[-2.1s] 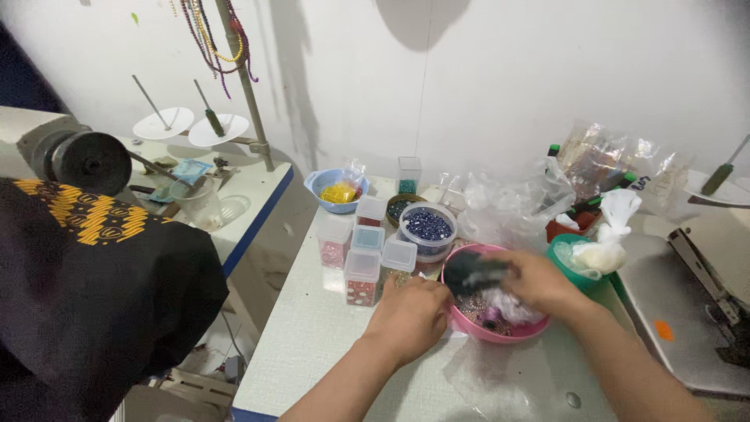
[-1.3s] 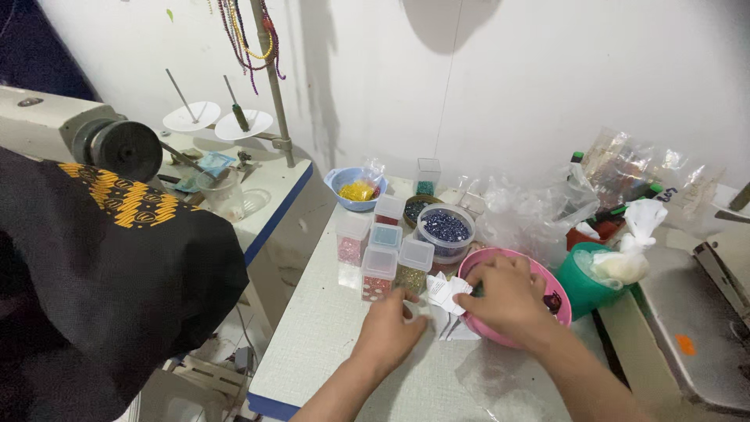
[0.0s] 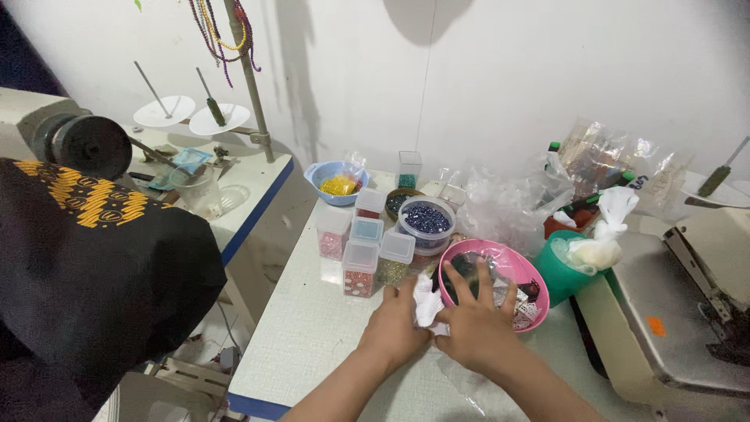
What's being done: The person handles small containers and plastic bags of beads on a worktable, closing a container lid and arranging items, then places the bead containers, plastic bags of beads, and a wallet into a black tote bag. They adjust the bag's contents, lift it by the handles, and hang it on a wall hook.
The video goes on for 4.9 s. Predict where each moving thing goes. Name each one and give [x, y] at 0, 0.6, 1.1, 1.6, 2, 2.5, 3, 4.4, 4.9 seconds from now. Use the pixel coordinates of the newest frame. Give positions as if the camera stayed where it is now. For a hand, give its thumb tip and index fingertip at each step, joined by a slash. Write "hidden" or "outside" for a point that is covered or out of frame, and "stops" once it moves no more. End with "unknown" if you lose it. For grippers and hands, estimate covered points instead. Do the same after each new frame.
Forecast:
pink plastic bowl: [493, 286] [511, 307] [519, 321] [501, 297] [500, 293] [499, 311] stops
crumpled white paper: [427, 302] [430, 317] [446, 329] [434, 304] [431, 295] [414, 319] stops
clear container of red and white beads: [359, 271] [359, 271] [359, 271] [359, 271] [359, 271] [357, 261] [364, 288] [366, 274] [354, 295]
clear container of gold beads: [394, 260] [394, 260] [394, 260] [394, 260] [394, 260] [390, 253] [393, 274] [398, 262] [393, 280]
left hand: [424, 338]/[411, 279] [405, 330]/[418, 294] [422, 341]/[429, 314] [429, 342]/[420, 286] [432, 333]/[416, 284] [376, 266]/[334, 236] [384, 294]/[348, 258] [371, 294]/[344, 247] [208, 257]/[207, 227]
right hand: [440, 349]/[441, 328] [501, 365]/[450, 333] [514, 377]/[459, 368] [484, 355]/[447, 327] [471, 343]/[447, 301] [395, 257]/[390, 226] [400, 296]/[390, 263] [395, 287]/[399, 243] [228, 306]/[231, 253]

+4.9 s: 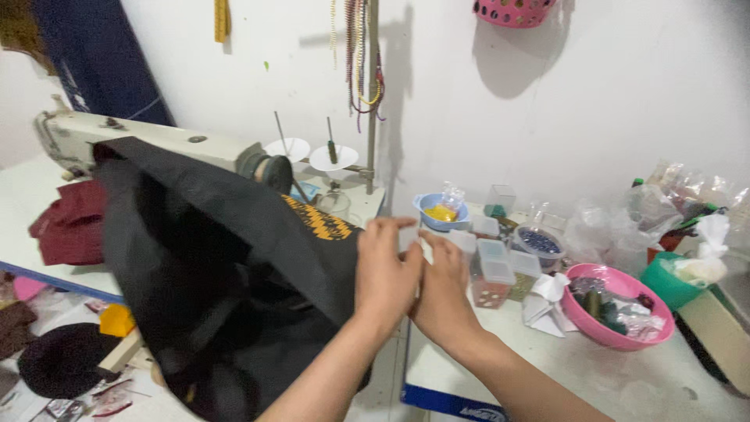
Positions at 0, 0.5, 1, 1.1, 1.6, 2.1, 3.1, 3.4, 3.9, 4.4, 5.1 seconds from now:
black tote bag with yellow print: [234, 275] [295, 283] [308, 261] [306, 256] [326, 270] [340, 262] [312, 271] [321, 288] [319, 293] [325, 293] [312, 258]
small plastic bag of pink beads: hidden hidden [220, 296] [220, 296] [259, 279] [284, 263] [391, 198] [512, 246] [507, 256] stops
left hand: [412, 246]/[410, 224] [223, 221]/[154, 171] [129, 251]/[121, 202] [127, 254]/[150, 215] [141, 258]/[172, 209] [153, 257]/[176, 215] [213, 237]/[225, 204] [216, 240]/[222, 206] [207, 242]/[211, 206] [185, 248]/[206, 205] [119, 245]/[158, 204]
right hand: [405, 290]/[408, 248] [258, 303]/[261, 284] [320, 226]/[314, 186] [324, 216]/[317, 190] [266, 286]/[269, 275] [277, 283]/[275, 282] [443, 185]/[422, 192] [525, 242]/[525, 243] [526, 231]/[529, 235] [255, 235]/[252, 241] [334, 210]/[354, 181]

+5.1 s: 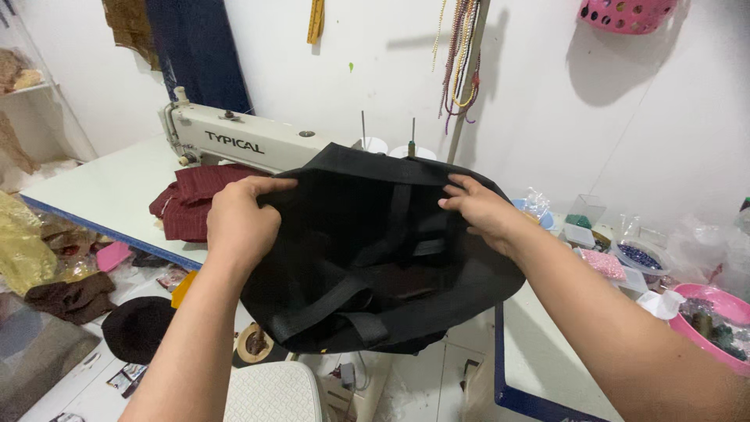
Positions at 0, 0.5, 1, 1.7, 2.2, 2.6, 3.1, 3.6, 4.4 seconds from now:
black tote bag with yellow print: [381, 252] [382, 255] [391, 267] [389, 274] [402, 267] [391, 282] [383, 283] stops
clear container of orange beads: hidden hidden hidden hidden hidden [357, 235] [523, 176] [604, 288] [548, 285]
left hand: [262, 217]/[292, 183] [264, 220]/[297, 178] [270, 227]/[308, 189] [268, 244]/[315, 202] [275, 238]/[313, 197] [291, 225]/[317, 185] [314, 216]/[333, 180] [315, 216]/[335, 180] [303, 224]/[323, 185]
right hand: [441, 203]/[453, 178] [390, 222]/[397, 202] [340, 250]/[337, 235] [315, 279]/[309, 248] [325, 262]/[320, 234] [362, 251]/[355, 217] [524, 190]/[544, 135] [606, 288]/[621, 282] [543, 301]/[587, 314]

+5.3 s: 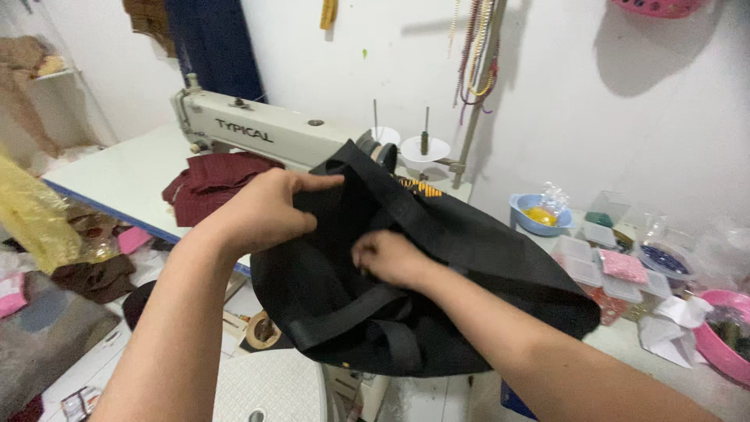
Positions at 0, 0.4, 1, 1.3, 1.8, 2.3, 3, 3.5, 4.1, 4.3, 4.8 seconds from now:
black tote bag with yellow print: [416, 267] [408, 283] [430, 266] [431, 253] [416, 257] [442, 263] [446, 267] [441, 268] [438, 264] stops
clear container of dark red beads: hidden hidden hidden hidden [425, 191] [620, 156] [715, 133] [660, 165] outside outside [668, 214]
left hand: [302, 227]/[336, 180] [284, 248]/[323, 188] [297, 212]/[339, 140] [304, 184]/[340, 128] [345, 160]/[377, 123] [384, 164]/[413, 130] [390, 173]/[418, 136] [380, 174]/[408, 136] [377, 173]/[406, 135] [377, 173]/[405, 134] [373, 177]/[401, 136]
right hand: [357, 259]/[354, 253] [345, 309]/[336, 266] [307, 320]/[293, 297] [338, 282]/[328, 255] [447, 196]/[441, 160] [643, 156]/[593, 148] outside/[674, 117] [687, 150]/[634, 148] outside outside [675, 214]/[685, 192]

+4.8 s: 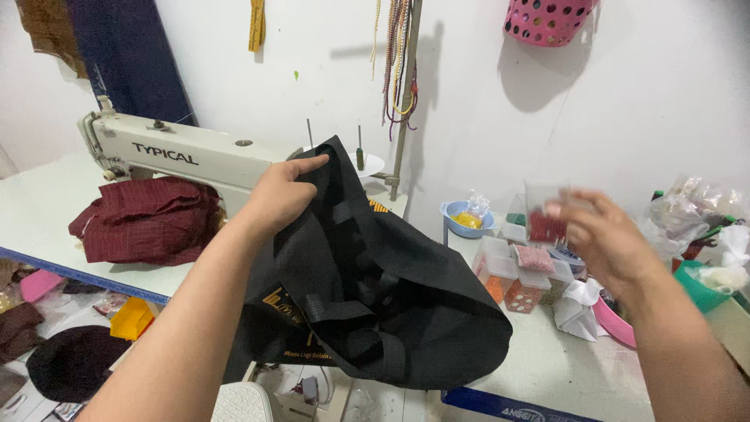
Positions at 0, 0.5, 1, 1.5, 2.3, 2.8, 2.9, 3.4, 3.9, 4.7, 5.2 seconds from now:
black tote bag with yellow print: [369, 281] [373, 285] [374, 287] [365, 278] [366, 288] [363, 286] [367, 286] [347, 290] [344, 269] [362, 260] [366, 259]
clear container of dark red beads: [548, 213] [557, 320] [558, 314] [550, 308] stops
dark brown wallet: hidden hidden hidden hidden hidden hidden hidden [334, 282] [356, 243] [521, 164] [551, 274]
left hand: [302, 198]/[328, 158] [304, 202]/[328, 163] [296, 206]/[321, 166] [270, 213]/[301, 165] [225, 228]/[256, 168] [219, 234]/[249, 172] [220, 234]/[249, 172] [223, 214]/[239, 153] [275, 164]/[247, 122] [287, 167]/[293, 135] [301, 167]/[302, 134]
right hand: [558, 213]/[566, 194] [559, 327]/[570, 314] [561, 329]/[576, 319] [547, 297]/[575, 300] [353, 311]/[352, 305] [359, 308]/[360, 286] [350, 300]/[353, 278] [348, 261]/[346, 267] [403, 208]/[375, 217] [549, 163]/[545, 183] [583, 272]/[588, 310]

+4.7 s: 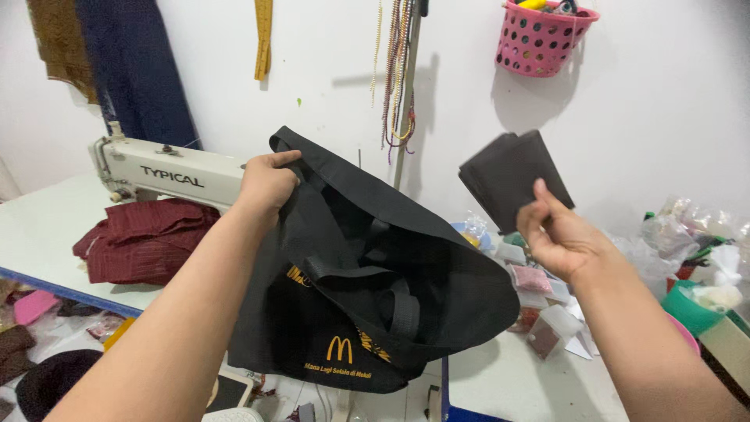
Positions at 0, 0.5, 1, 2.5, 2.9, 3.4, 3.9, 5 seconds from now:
black tote bag with yellow print: [363, 275] [367, 274] [369, 280] [359, 272] [350, 268] [352, 288] [345, 272] [347, 239]
dark brown wallet: [516, 182] [548, 288] [559, 294] [512, 360] stops
left hand: [292, 185]/[298, 154] [306, 185]/[307, 153] [308, 188]/[307, 161] [302, 196]/[293, 155] [295, 198]/[288, 147] [181, 223]/[253, 186] [185, 226]/[252, 166] [226, 114]/[241, 126]
right hand: [543, 181]/[540, 200] [580, 287]/[587, 325] [593, 303]/[567, 297] [454, 324]/[468, 281] [447, 228]/[469, 228] [518, 204]/[514, 218] [502, 210]/[492, 204] [487, 170]/[474, 152]

